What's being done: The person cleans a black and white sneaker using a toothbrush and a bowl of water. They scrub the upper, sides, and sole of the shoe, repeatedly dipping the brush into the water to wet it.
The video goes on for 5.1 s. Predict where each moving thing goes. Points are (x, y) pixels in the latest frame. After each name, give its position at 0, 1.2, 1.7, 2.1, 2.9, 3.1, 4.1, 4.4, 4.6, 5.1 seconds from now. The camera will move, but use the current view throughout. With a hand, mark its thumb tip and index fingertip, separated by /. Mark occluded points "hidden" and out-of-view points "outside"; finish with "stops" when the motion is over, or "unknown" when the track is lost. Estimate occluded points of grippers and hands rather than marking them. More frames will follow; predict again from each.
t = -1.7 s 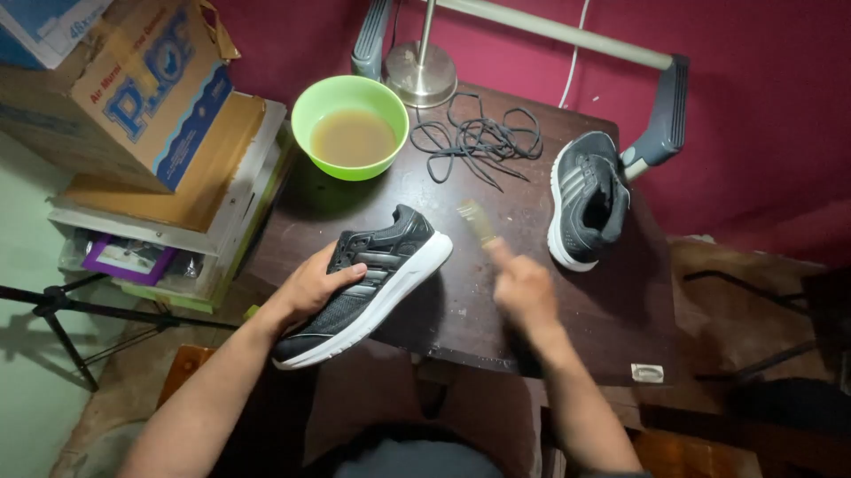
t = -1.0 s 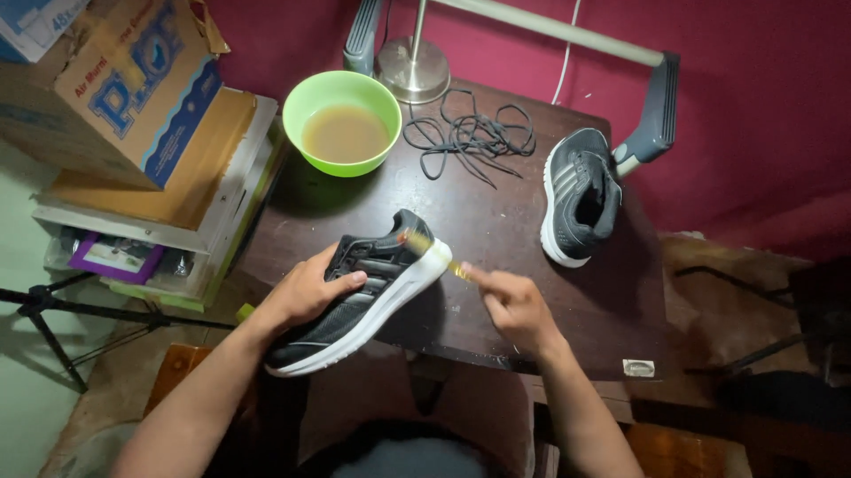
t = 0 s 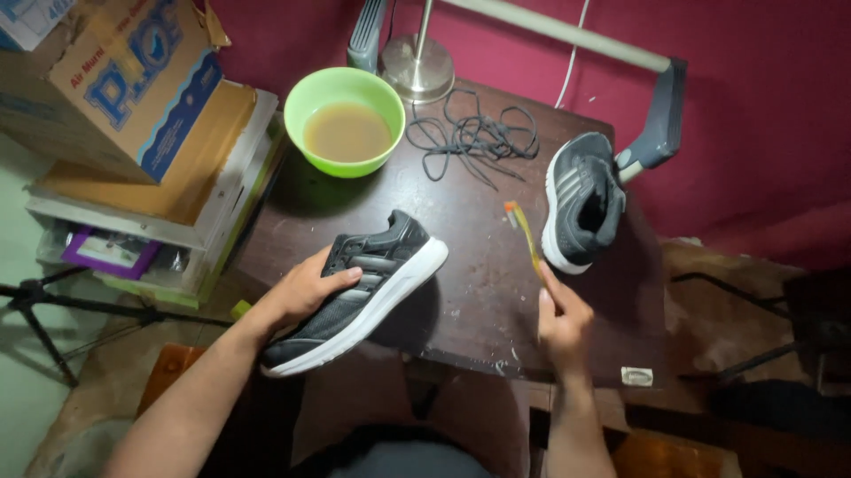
black and white sneaker: (356, 295) (374, 339) (267, 391) (262, 415) (262, 342) (309, 305) (293, 323) (305, 317) (361, 294) (361, 296)
yellow toothbrush: (531, 246) (580, 301) (414, 154) (360, 142) (377, 114) (388, 112) (419, 129) (480, 231) (511, 284) (427, 337)
left hand: (369, 271)/(358, 247) (377, 263)/(380, 279) (261, 335)/(257, 382) (289, 336)/(247, 388) (174, 448)/(189, 429) (241, 371)/(229, 352) (214, 367)/(232, 355) (247, 371)/(245, 351) (323, 361)/(281, 340) (314, 358)/(280, 341)
right hand: (547, 293)/(542, 260) (582, 345)/(587, 317) (453, 181)/(425, 159) (379, 147)/(361, 138) (403, 161)/(393, 128) (404, 156)/(403, 117) (428, 177)/(431, 137) (492, 272)/(481, 238) (522, 318)/(507, 289) (468, 360)/(440, 344)

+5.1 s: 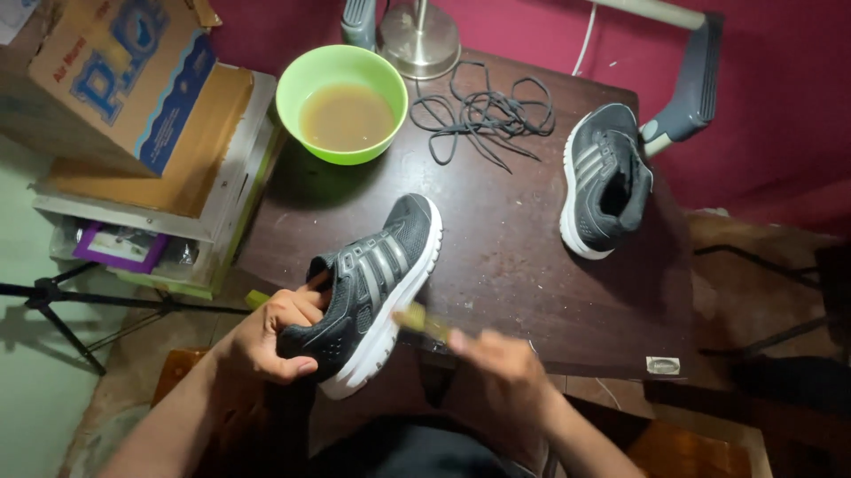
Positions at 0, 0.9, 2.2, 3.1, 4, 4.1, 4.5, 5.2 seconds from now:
black and white sneaker: (368, 295) (356, 292) (344, 288) (337, 274) (350, 275) (360, 278) (368, 285) (358, 292)
yellow toothbrush: (440, 332) (406, 362) (448, 279) (479, 220) (384, 349) (416, 326) (442, 302) (462, 288)
left hand: (321, 364)/(285, 345) (300, 356)/(276, 342) (279, 344)/(278, 331) (277, 307)/(256, 310) (301, 306)/(275, 314) (306, 310)/(276, 317) (333, 318)/(296, 326) (319, 319)/(305, 318)
right hand: (485, 356)/(454, 340) (447, 398)/(426, 372) (484, 313)/(459, 294) (511, 263)/(489, 233) (432, 392)/(404, 363) (443, 366)/(425, 338) (487, 355)/(455, 320) (493, 325)/(470, 305)

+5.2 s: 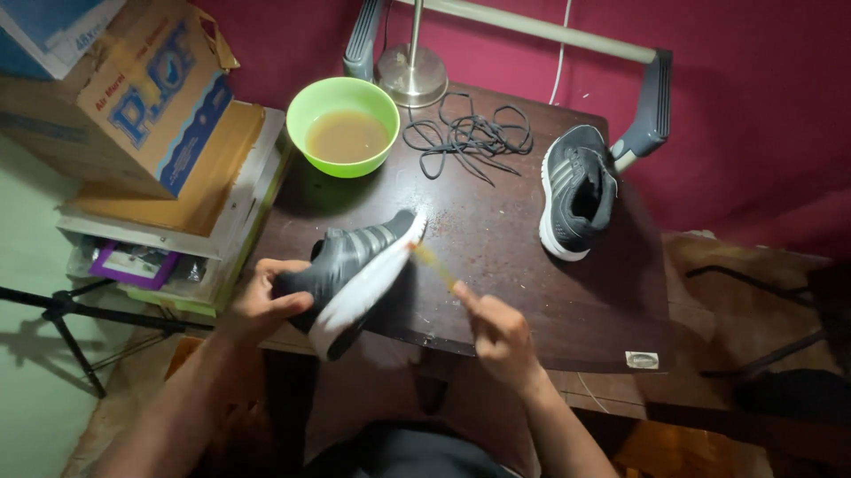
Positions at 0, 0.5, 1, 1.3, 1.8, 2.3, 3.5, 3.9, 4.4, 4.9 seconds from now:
black and white sneaker: (352, 279) (353, 323) (345, 321) (349, 319) (346, 322) (347, 320) (349, 323) (348, 326) stops
yellow toothbrush: (445, 276) (490, 266) (418, 262) (415, 281) (437, 287) (439, 306) (442, 247) (416, 288) (462, 285) (440, 316)
left hand: (317, 300)/(304, 302) (352, 245)/(355, 263) (365, 243)/(348, 273) (365, 246)/(356, 268) (359, 297)/(364, 298) (352, 292)/(364, 287) (359, 291)/(370, 289) (355, 306)/(370, 298) (349, 324)/(351, 322) (345, 326)/(347, 326)
right hand: (474, 310)/(453, 290) (510, 306)/(503, 281) (463, 282)/(432, 271) (463, 291)/(432, 287) (477, 312)/(448, 296) (484, 334)/(456, 314) (479, 289)/(453, 258) (472, 314)/(437, 298) (503, 329)/(478, 296) (469, 368)/(453, 332)

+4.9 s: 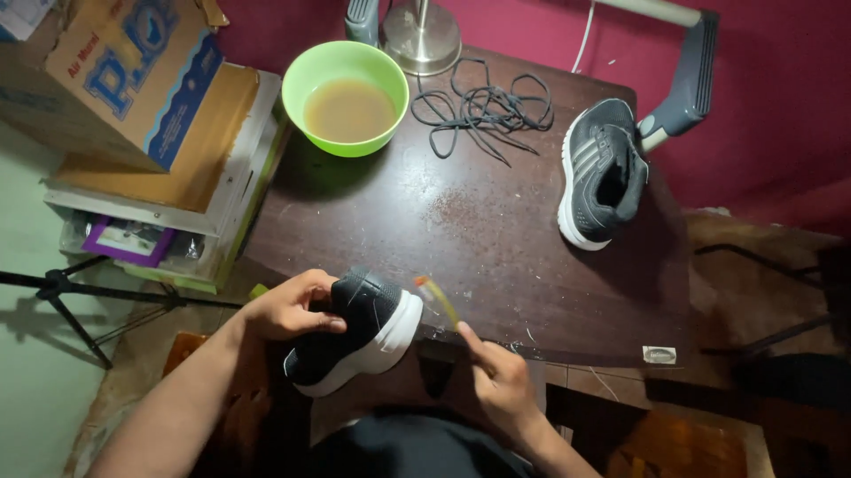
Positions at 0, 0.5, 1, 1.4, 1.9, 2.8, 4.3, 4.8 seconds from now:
black and white sneaker: (356, 332) (353, 329) (359, 326) (358, 316) (360, 315) stops
yellow toothbrush: (448, 309) (452, 291) (441, 291) (434, 278) (417, 328) (454, 202) (380, 327) (382, 311)
left hand: (349, 327)/(350, 326) (347, 318)/(350, 319) (376, 243)/(376, 257) (368, 234)/(365, 248) (369, 236)/(370, 247) (365, 233)/(364, 247) (339, 212)/(377, 230) (306, 207)/(354, 259)
right hand: (478, 364)/(462, 327) (487, 347)/(466, 311) (473, 324)/(449, 302) (481, 301)/(454, 283) (466, 351)/(434, 332) (498, 234)/(464, 211) (442, 344)/(403, 335) (437, 342)/(406, 330)

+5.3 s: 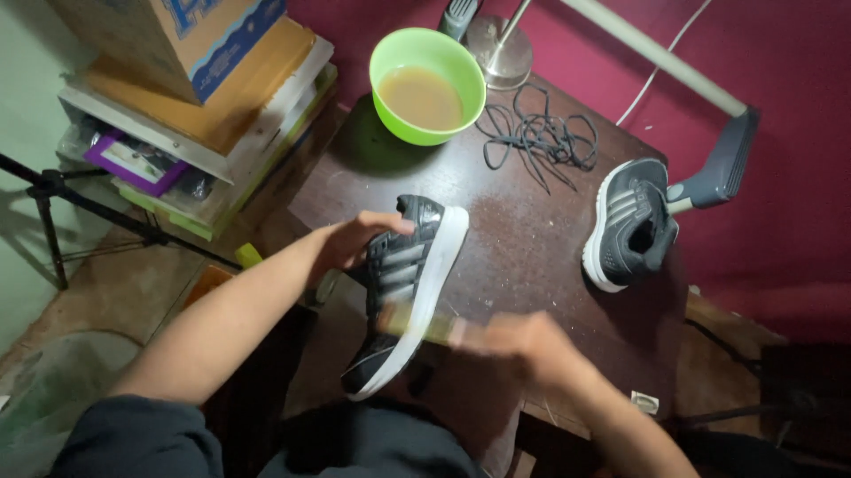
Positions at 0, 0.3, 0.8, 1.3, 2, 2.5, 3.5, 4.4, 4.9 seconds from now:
black and white sneaker: (406, 295) (411, 292) (409, 295) (410, 298) (411, 293) (411, 293) (417, 296) (424, 247) (409, 244)
yellow toothbrush: (433, 328) (443, 340) (548, 208) (454, 352) (433, 374) (415, 417) (547, 219) (537, 287) (492, 108)
left hand: (405, 233)/(422, 238) (412, 264)/(427, 237) (423, 265)/(423, 242) (421, 265)/(414, 246) (417, 269)/(425, 242) (415, 265)/(423, 241) (425, 265)/(396, 255) (443, 239)/(396, 226) (441, 253)/(433, 212)
right hand: (493, 351)/(468, 350) (506, 360)/(463, 350) (577, 254)/(554, 227) (510, 340)/(488, 318) (485, 401)/(455, 383) (463, 438)/(433, 421) (566, 277)/(556, 235) (541, 337)/(545, 309) (519, 161)/(500, 123)

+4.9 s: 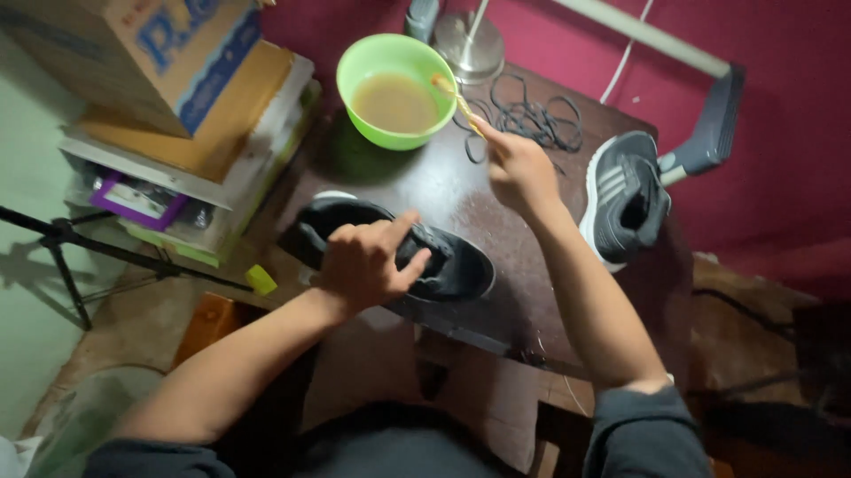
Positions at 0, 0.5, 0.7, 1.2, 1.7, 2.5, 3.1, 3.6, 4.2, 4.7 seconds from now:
black and white sneaker: (394, 250) (391, 247) (393, 245) (397, 251) (386, 251) (380, 260) (381, 262) (381, 276) stops
yellow toothbrush: (461, 105) (432, 86) (431, 60) (452, 87) (438, 86) (529, 306) (521, 266) (484, 265) (471, 271) (480, 269)
left hand: (426, 254)/(413, 215) (429, 272)/(415, 226) (417, 283)/(417, 220) (415, 286)/(412, 236) (404, 294)/(389, 264) (396, 300)/(382, 271) (424, 296)/(438, 240) (430, 272)/(445, 255) (439, 278)/(444, 264) (436, 285)/(447, 267)
right hand: (496, 153)/(471, 119) (451, 117)/(434, 96) (458, 110)/(438, 72) (472, 142)/(462, 108) (461, 137)/(448, 102) (550, 352)/(540, 315) (555, 326)/(531, 281) (526, 331)/(497, 277) (514, 337)/(482, 283) (521, 328)/(493, 281)

